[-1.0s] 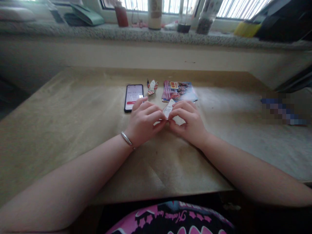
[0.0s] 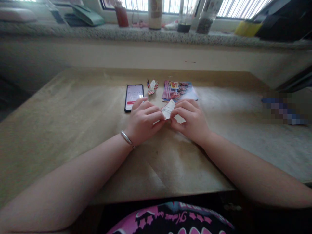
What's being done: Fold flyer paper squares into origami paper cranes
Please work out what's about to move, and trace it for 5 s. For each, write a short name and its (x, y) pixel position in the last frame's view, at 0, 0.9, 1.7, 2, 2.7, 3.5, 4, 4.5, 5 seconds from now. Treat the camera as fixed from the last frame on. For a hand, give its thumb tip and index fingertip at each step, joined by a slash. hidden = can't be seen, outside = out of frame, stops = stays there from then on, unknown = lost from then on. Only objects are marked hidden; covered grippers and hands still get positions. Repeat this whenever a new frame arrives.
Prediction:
partly folded flyer paper square: (169, 111) (169, 110) (169, 106) (169, 106) (168, 109) (166, 113) (164, 116) (163, 114) (163, 113)
left hand: (167, 119)/(161, 122) (166, 119)/(160, 121) (158, 114)/(158, 115) (157, 112)/(161, 113) (160, 116)/(160, 120) (161, 117)/(164, 117) (159, 123)/(160, 121) (162, 128)/(168, 127) (162, 128)/(168, 123)
right hand: (174, 117)/(172, 120) (176, 115)/(175, 117) (178, 114)/(178, 116) (178, 117)/(177, 118) (177, 113)/(174, 105) (176, 122)/(175, 125) (177, 123)/(177, 126) (177, 121)/(177, 123) (176, 117)/(175, 119)

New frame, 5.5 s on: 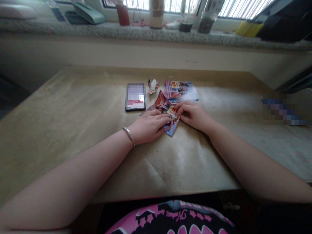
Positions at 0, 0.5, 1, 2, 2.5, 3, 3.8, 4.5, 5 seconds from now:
left hand: (166, 128)/(172, 121) (167, 130)/(171, 122) (170, 130)/(174, 121) (168, 128)/(173, 123) (168, 127)/(174, 123) (168, 127)/(174, 123) (167, 128)/(171, 120) (171, 136)/(171, 101) (169, 139)/(174, 102)
right hand: (179, 116)/(179, 117) (177, 113)/(175, 115) (178, 114)/(175, 117) (180, 107)/(178, 107) (179, 105)/(184, 99) (178, 108)/(180, 109) (176, 113)/(178, 113) (177, 115)/(179, 114) (176, 114)/(178, 115)

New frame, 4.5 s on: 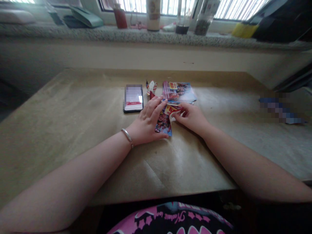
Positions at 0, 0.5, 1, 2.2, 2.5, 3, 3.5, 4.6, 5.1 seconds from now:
left hand: (168, 138)/(167, 102) (166, 140)/(170, 103) (163, 127)/(167, 97) (165, 115)/(163, 112) (166, 115)/(163, 115) (162, 112)/(163, 115) (164, 115)/(163, 116) stops
right hand: (174, 116)/(175, 115) (172, 115)/(175, 116) (171, 117)/(169, 118) (170, 116)/(168, 116) (170, 116)/(168, 116) (176, 112)/(174, 114) (175, 114)/(174, 115) (173, 116)/(172, 118) (170, 119)/(169, 119)

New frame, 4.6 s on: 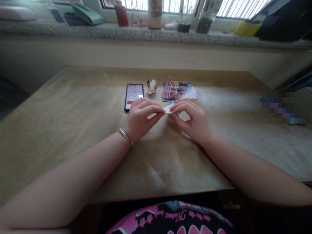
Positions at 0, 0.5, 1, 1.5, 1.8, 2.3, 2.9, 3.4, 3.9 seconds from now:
left hand: (164, 113)/(163, 115) (164, 115)/(163, 117) (165, 115)/(161, 118) (165, 115)/(163, 118) (165, 116)/(161, 121) (167, 117)/(161, 121) (167, 117)/(161, 120) (161, 113)/(160, 113) (155, 107)/(156, 110)
right hand: (174, 115)/(174, 116) (171, 118)/(170, 118) (170, 116)/(170, 119) (170, 117)/(169, 118) (169, 118)/(167, 119) (173, 117)/(172, 119) (177, 116)/(176, 118) (178, 114)/(177, 115) (178, 113)/(178, 115)

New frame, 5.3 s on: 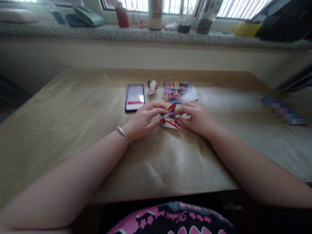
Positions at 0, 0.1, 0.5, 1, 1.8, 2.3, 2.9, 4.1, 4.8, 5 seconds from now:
partly folded flyer paper square: (170, 116) (170, 116) (170, 114) (169, 112) (167, 110) (168, 107) (167, 109) (168, 108) (169, 101) (169, 101)
left hand: (163, 119)/(168, 115) (163, 120)/(168, 115) (161, 119)/(164, 115) (159, 116)/(161, 113) (160, 116)/(161, 115) (161, 113)/(159, 109) (167, 113)/(160, 111) (165, 114)/(161, 115) (160, 107)/(153, 108) (160, 107)/(151, 106)
right hand: (177, 118)/(175, 117) (178, 118)/(175, 117) (175, 120)/(172, 117) (176, 121)/(169, 117) (171, 116)/(169, 114) (174, 111)/(174, 111) (170, 112)/(172, 111) (171, 114)/(176, 116) (176, 107)/(182, 109) (176, 108)/(183, 106)

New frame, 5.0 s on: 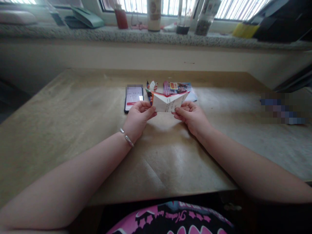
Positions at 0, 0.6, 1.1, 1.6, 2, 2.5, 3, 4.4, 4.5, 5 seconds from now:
partly folded flyer paper square: (167, 102) (166, 105) (166, 108) (164, 108) (164, 107) (164, 106) (164, 107) (163, 111) (163, 112) (162, 114)
left hand: (158, 108)/(149, 107) (161, 108)/(156, 109) (164, 111)/(160, 111) (167, 117)/(162, 112) (168, 120)/(163, 110) (166, 121)/(163, 111) (166, 120)/(163, 110) (163, 110)/(158, 110) (163, 110)/(158, 108) (162, 111)/(161, 109)
right hand: (174, 109)/(182, 106) (170, 112)/(178, 112) (167, 114)/(171, 113) (165, 112)/(168, 114) (163, 116)/(168, 113) (163, 117)/(167, 114) (163, 121)/(166, 114) (163, 109)/(165, 110) stops

